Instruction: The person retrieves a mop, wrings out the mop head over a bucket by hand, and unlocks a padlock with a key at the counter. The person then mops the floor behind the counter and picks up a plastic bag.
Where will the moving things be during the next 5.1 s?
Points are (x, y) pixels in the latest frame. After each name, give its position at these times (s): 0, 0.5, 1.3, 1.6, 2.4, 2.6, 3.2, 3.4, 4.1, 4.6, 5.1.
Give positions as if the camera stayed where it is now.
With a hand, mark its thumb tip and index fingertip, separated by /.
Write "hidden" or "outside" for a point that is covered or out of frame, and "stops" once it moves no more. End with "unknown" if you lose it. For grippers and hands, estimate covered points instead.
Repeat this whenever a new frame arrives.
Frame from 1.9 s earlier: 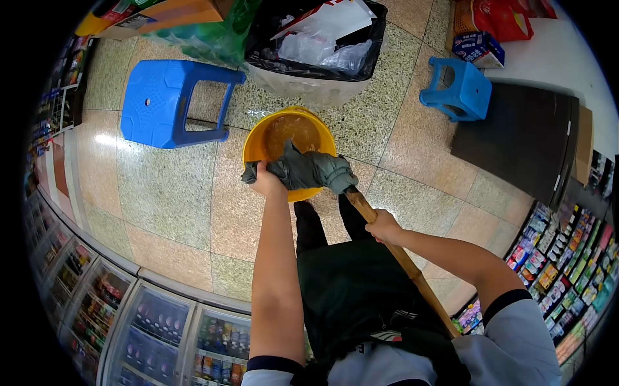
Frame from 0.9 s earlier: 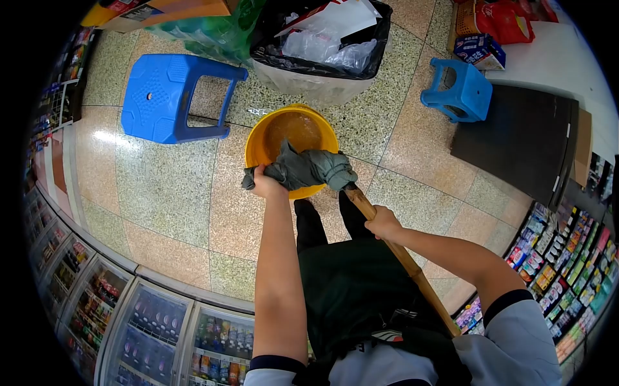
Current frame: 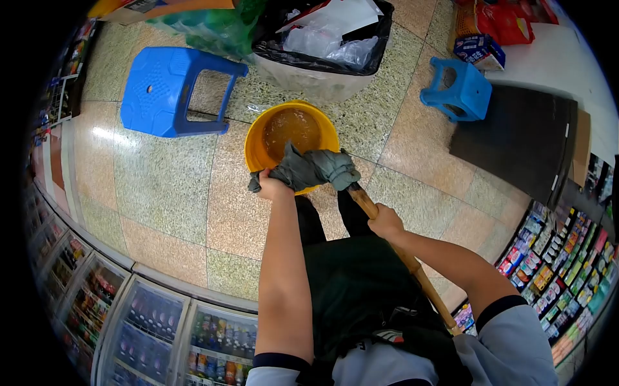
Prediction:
mop with bamboo handle: (358, 194) (360, 200) (494, 263) (552, 252) (600, 150) (597, 104) hidden hidden hidden hidden hidden
left hand: (266, 170)/(264, 167) (269, 175)/(266, 174) (308, 177)/(295, 177) (279, 211)/(272, 203) (453, 20)/(449, 21) outside outside unknown
right hand: (373, 222)/(376, 211) (372, 225)/(376, 214) (498, 310)/(490, 303) (540, 288)/(537, 283) (600, 165)/(596, 167) (598, 114)/(596, 116) unknown

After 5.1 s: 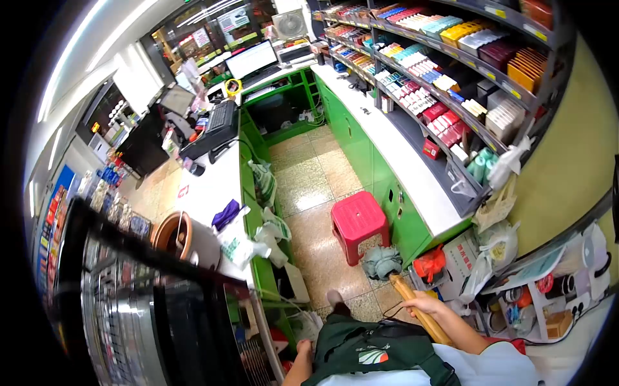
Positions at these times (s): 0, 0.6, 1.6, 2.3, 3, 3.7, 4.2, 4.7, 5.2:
mop with bamboo handle: (399, 283) (362, 193) (317, 140) (286, 75) (283, 61) (302, 57) (302, 58) (304, 59) (308, 59)
left hand: (309, 340)/(310, 340) (292, 203)/(292, 201) (301, 136)/(306, 131) (293, 68)/(292, 69) (286, 55)/(284, 55) (305, 61)/(307, 59) (292, 75)/(295, 76) (301, 69)/(302, 70) (322, 62)/(317, 59)
right hand: (401, 304)/(404, 301) (357, 207)/(362, 209) (314, 147)/(312, 151) (297, 85)/(296, 87) (291, 65)/(289, 68) (298, 54)/(303, 52) (308, 54)/(309, 54) stops

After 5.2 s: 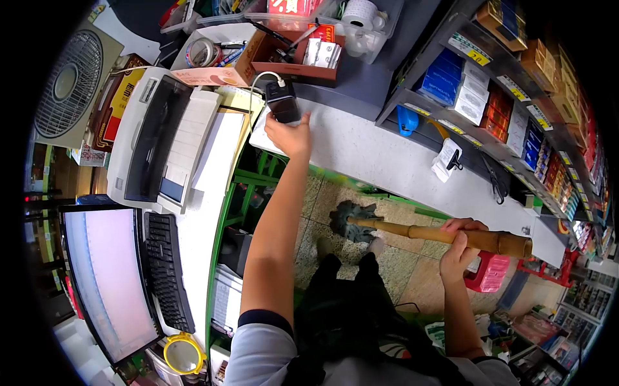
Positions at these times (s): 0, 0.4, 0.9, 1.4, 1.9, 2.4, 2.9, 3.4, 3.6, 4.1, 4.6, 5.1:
mop with bamboo handle: (416, 232) (431, 233) (421, 238) (453, 241) (456, 240) (470, 247) (474, 277) (365, 222) (278, 200) (249, 198) (247, 202) (299, 174)
black-handled scissors: (497, 180) (497, 180) (497, 180) (497, 180) (505, 188) (491, 198) (477, 239) (436, 225) (415, 234) (244, 34) (216, 46) (234, 45)
left hand: (307, 115)/(272, 114) (297, 118)/(273, 106) (409, 267)/(379, 215) (411, 218)/(393, 198) (418, 228)/(404, 201) (441, 233)/(426, 217) (467, 270)/(467, 246) (366, 187)/(364, 177) (279, 162)/(278, 159) (281, 191)/(271, 191) (281, 194)/(275, 189) (327, 190)/(327, 154)
right hand: (460, 231)/(467, 226) (460, 233)/(471, 226) (378, 240)/(386, 222) (471, 200)/(476, 189) (497, 186)/(506, 177) (498, 218)/(504, 208) (498, 266)/(497, 241) (463, 224)/(440, 222) (443, 232)/(414, 223) (251, 40)/(251, 20) (215, 48)/(217, 39) (358, 155)/(351, 150)

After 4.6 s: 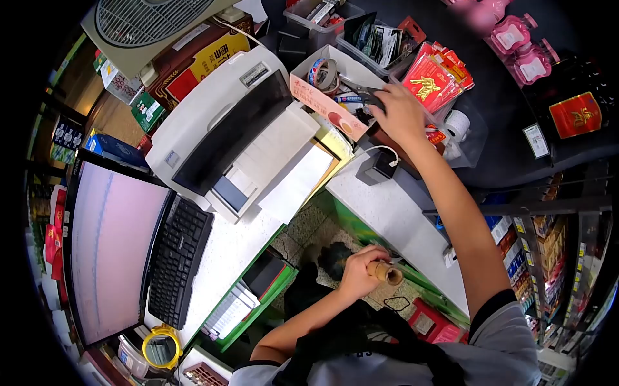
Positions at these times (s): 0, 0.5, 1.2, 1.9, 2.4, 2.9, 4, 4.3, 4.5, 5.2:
mop with bamboo handle: (377, 270) (404, 267) (396, 270) (380, 280) (356, 296) (324, 254) (337, 263) (350, 268) stops
black-handled scissors: (364, 95) (381, 108) (381, 108) (381, 108) (381, 108) (381, 108) hidden hidden hidden hidden
silver padlock: (484, 312) (484, 312) (484, 312) (484, 312) (484, 312) (484, 312) (484, 312) (484, 312) (483, 311) (498, 331)
left hand: (389, 266)/(386, 261) (419, 273)/(428, 252) (435, 272)/(435, 262) (409, 276)/(404, 278) (367, 298)/(362, 297) (313, 230)/(304, 228) (356, 283)/(353, 278) (411, 314)/(409, 311) (450, 324)/(449, 321) (504, 332)/(502, 330)
right hand: (376, 107)/(380, 99) (426, 246)/(421, 240) (449, 283)/(450, 285) (457, 307)/(457, 308) (452, 311)/(453, 311) (425, 344)/(425, 342) (452, 348)/(450, 346) (484, 328)/(490, 321) (485, 318)/(490, 313) (500, 340)/(505, 335)

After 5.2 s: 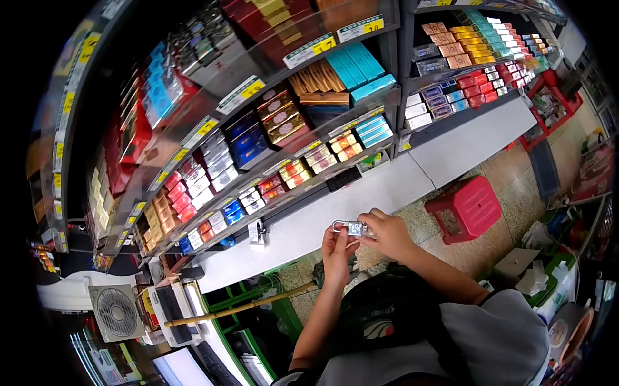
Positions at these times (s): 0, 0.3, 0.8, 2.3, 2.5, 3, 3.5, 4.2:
silver padlock: (351, 229) (335, 248) (312, 258) (317, 265) (315, 270) (301, 277) (309, 276) (315, 274)
small metal key: hidden hidden (328, 251) (336, 264) (335, 266) (325, 271) (331, 273) (337, 266)
left hand: (341, 231)/(344, 227) (318, 247)/(321, 242) (304, 257)/(308, 253) (327, 271)/(311, 256) (326, 270)/(312, 258) (313, 275)/(305, 263) (322, 273)/(314, 261) (326, 273)/(317, 260)
right hand: (362, 238)/(363, 222) (344, 257)/(343, 241) (333, 261)/(330, 245) (338, 268)/(340, 265) (338, 270)/(339, 267) (337, 273)/(333, 267) (333, 275)/(334, 271) (338, 268)/(338, 263)

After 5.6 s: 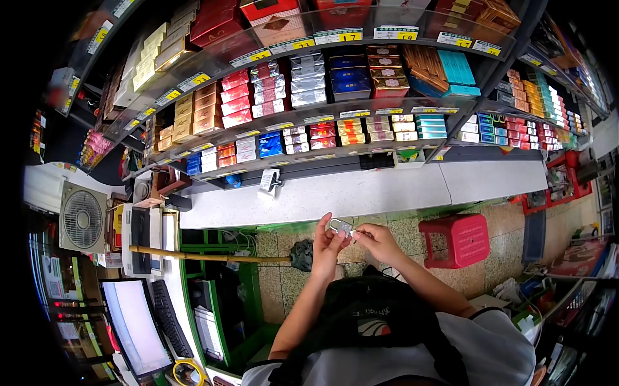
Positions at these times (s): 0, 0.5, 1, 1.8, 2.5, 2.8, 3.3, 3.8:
silver padlock: (341, 228) (344, 226) (345, 228) (323, 192) (330, 192) (330, 192) hidden hidden
small metal key: (353, 234) (357, 233) (357, 236) (386, 231) (423, 213) (451, 240) hidden hidden
left hand: (342, 232)/(336, 218) (345, 230)/(344, 219) (345, 231)/(344, 220) (321, 192)/(316, 191) (350, 257)/(348, 255) (370, 249)/(368, 242) (362, 269)/(361, 269) (431, 268)/(427, 268)
right hand: (355, 236)/(355, 236) (360, 235)/(363, 231) (361, 233)/(361, 240) (389, 228)/(384, 235) (425, 217)/(422, 213) (454, 237)/(447, 251) (487, 309)/(478, 320) (538, 335)/(534, 335)

